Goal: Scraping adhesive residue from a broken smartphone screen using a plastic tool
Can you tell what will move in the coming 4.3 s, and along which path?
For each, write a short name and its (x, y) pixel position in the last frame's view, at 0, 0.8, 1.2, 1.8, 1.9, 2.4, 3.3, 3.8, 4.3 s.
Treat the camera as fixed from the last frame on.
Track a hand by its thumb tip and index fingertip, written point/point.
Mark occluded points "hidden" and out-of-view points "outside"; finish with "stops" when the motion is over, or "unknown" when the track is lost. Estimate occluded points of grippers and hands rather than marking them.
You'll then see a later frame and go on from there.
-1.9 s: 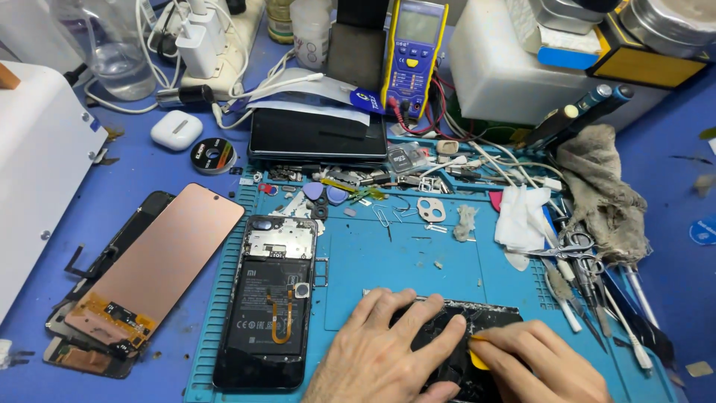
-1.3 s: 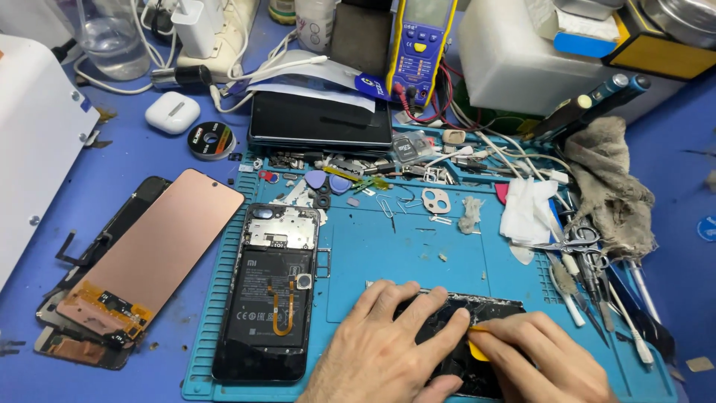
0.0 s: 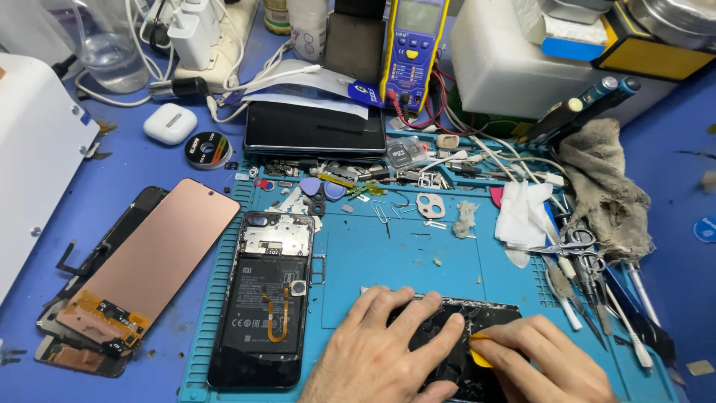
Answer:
yellow plastic scraper: (479, 351) (493, 358) (478, 351) (482, 355) (491, 362) (481, 356) (486, 359) (503, 355) (509, 368)
left hand: (452, 389)/(458, 321) (450, 387)/(455, 318) (451, 386)/(452, 315) (451, 385)/(450, 315) (452, 387)/(449, 315) (455, 395)/(454, 317) (466, 385)/(458, 323) stops
right hand: (492, 354)/(473, 348) (502, 356)/(487, 347) (491, 353)/(475, 338) (496, 366)/(476, 340) (506, 361)/(480, 343) (497, 378)/(478, 347) (493, 380)/(474, 343) (510, 392)/(483, 353) (536, 391)/(497, 359)

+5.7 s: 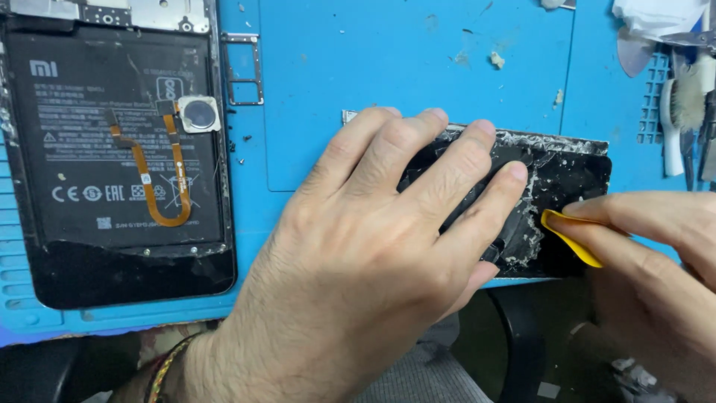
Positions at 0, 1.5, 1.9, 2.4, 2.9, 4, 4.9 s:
yellow plastic scraper: (569, 237) (539, 230) (569, 243) (549, 236) (564, 246) (563, 249) (569, 255)
left hand: (487, 248)/(509, 171) (491, 274)/(513, 175) (494, 275)/(516, 177) (495, 274)/(524, 177) stops
right hand: (618, 249)/(559, 219) (570, 229)/(534, 208) (593, 241)/(551, 219) (586, 242)/(551, 218) (586, 247)/(551, 223) (587, 246)/(548, 225) (595, 256)/(555, 229)

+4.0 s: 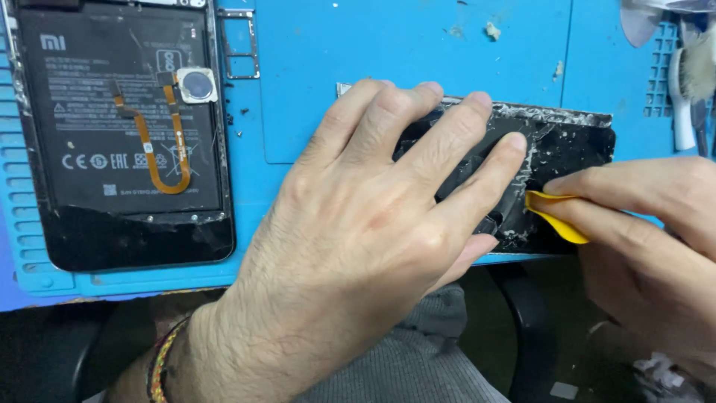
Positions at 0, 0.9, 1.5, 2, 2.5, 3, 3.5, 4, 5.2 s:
yellow plastic scraper: (555, 219) (562, 226) (566, 226) (567, 228) (559, 231) (551, 233) (562, 234) (574, 234) (569, 238)
right hand: (579, 215)/(539, 195) (588, 226)/(547, 200) (592, 232)/(548, 207) (602, 237)/(546, 211) (592, 254)/(552, 205) (589, 244)/(549, 216) (590, 250)/(555, 214) (594, 257)/(559, 216) (596, 267)/(557, 217)

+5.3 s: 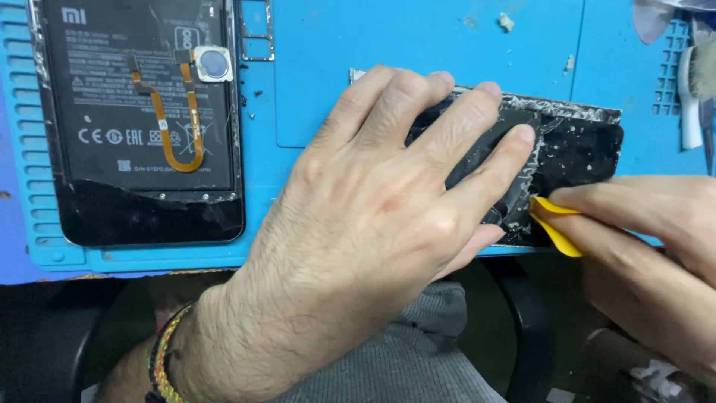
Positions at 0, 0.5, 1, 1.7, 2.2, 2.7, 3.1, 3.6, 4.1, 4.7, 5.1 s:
yellow plastic scraper: (555, 227) (573, 236) (548, 234) (563, 235) (545, 227) (571, 237) (574, 241) (557, 244) (552, 244) (507, 203) (515, 215)
left hand: (491, 239)/(512, 132) (495, 241)/(508, 136) (494, 242)/(512, 134) (492, 240)/(511, 133) (493, 241)/(509, 132) (497, 240)/(515, 133) (495, 240)/(514, 132) (492, 244)/(516, 139) (495, 250)/(527, 130) (582, 255)/(558, 120) (535, 248)/(556, 130)
right hand: (583, 260)/(550, 210) (594, 265)/(558, 213) (573, 249)/(542, 211) (598, 246)/(553, 211) (578, 230)/(539, 206) (596, 253)/(557, 212) (609, 249)/(559, 217) (595, 255)/(551, 221) (583, 278)/(554, 227) (508, 206)/(494, 201) (528, 216)/(512, 205)

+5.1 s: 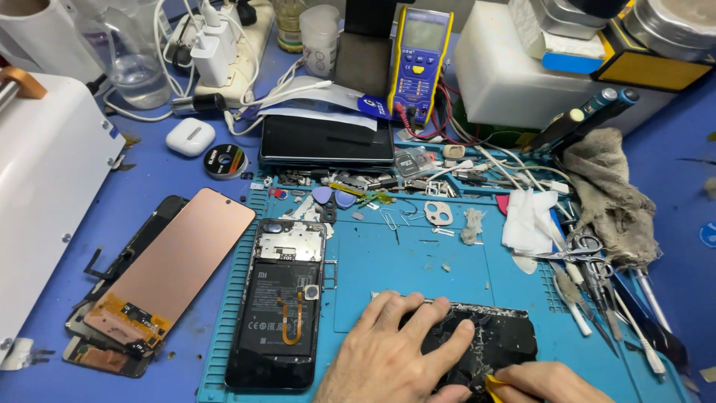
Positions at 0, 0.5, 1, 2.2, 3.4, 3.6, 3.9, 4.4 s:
yellow plastic scraper: (493, 387) (488, 390) (504, 394) (482, 390) (500, 395) (511, 395) (513, 391) (498, 386)
right hand: (503, 388)/(490, 379) (498, 390)/(487, 380) (509, 396)/(495, 383) (501, 396)/(484, 393) (515, 400)/(494, 377) (527, 402)/(499, 378) (531, 396)/(499, 373) (521, 399)/(492, 370)

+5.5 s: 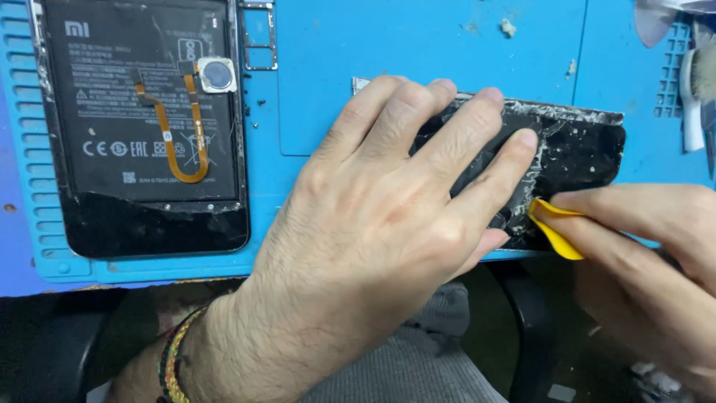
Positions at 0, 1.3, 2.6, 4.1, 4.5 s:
yellow plastic scraper: (555, 231) (546, 224) (538, 231) (541, 229) (547, 230)
right hand: (586, 253)/(548, 208) (581, 239)/(544, 203) (567, 262)/(536, 212) (576, 243)/(542, 208) (576, 243)/(548, 207)

